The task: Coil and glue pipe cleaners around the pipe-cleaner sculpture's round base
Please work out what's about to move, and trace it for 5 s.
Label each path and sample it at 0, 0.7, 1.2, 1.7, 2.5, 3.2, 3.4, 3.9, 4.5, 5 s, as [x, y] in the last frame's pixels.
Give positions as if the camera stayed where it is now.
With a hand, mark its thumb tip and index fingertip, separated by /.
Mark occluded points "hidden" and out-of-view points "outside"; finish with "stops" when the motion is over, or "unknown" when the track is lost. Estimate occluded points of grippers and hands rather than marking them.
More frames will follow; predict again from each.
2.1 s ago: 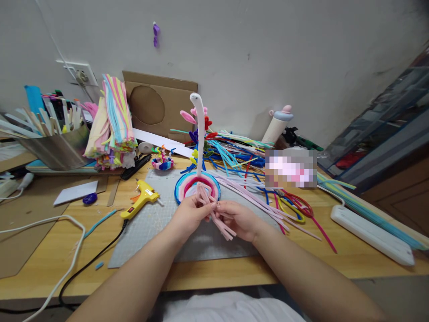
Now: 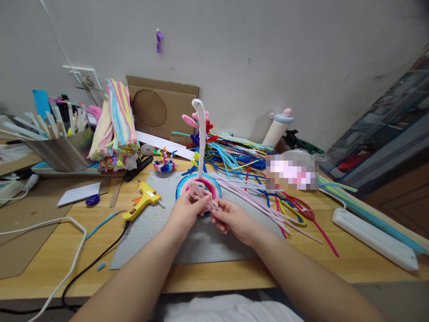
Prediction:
bunch of pale pink pipe cleaners: [207, 200] [210, 188] [213, 186] [214, 185] [214, 186] [215, 189] [213, 197] [212, 209] [210, 213] [210, 220]
left hand: [213, 195]/[209, 197] [199, 183]/[197, 187] [201, 185]/[198, 190] [200, 184]/[198, 189] [195, 186]/[201, 184] [203, 189]/[199, 192] [208, 191]/[202, 189] [216, 203]/[210, 205] [216, 210]/[213, 210] [217, 216]/[218, 218]
right hand: [211, 210]/[210, 211] [228, 187]/[229, 190] [235, 182]/[233, 182] [238, 181]/[236, 181] [233, 182]/[236, 186] [238, 179]/[238, 183] [233, 184]/[233, 188] [222, 194]/[222, 198] [220, 196]/[220, 200] [221, 200]/[220, 205]

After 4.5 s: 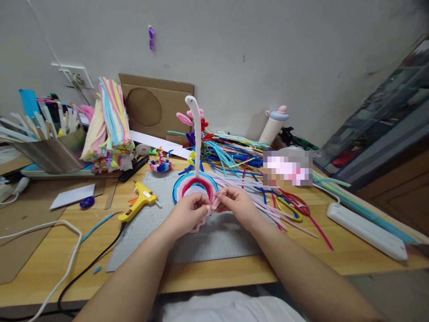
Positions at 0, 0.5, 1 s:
left hand: [213, 208]/[210, 208] [214, 215]/[215, 217] [208, 196]/[205, 200]
right hand: [217, 195]/[216, 198] [217, 199]/[216, 204] [212, 202]/[215, 207]

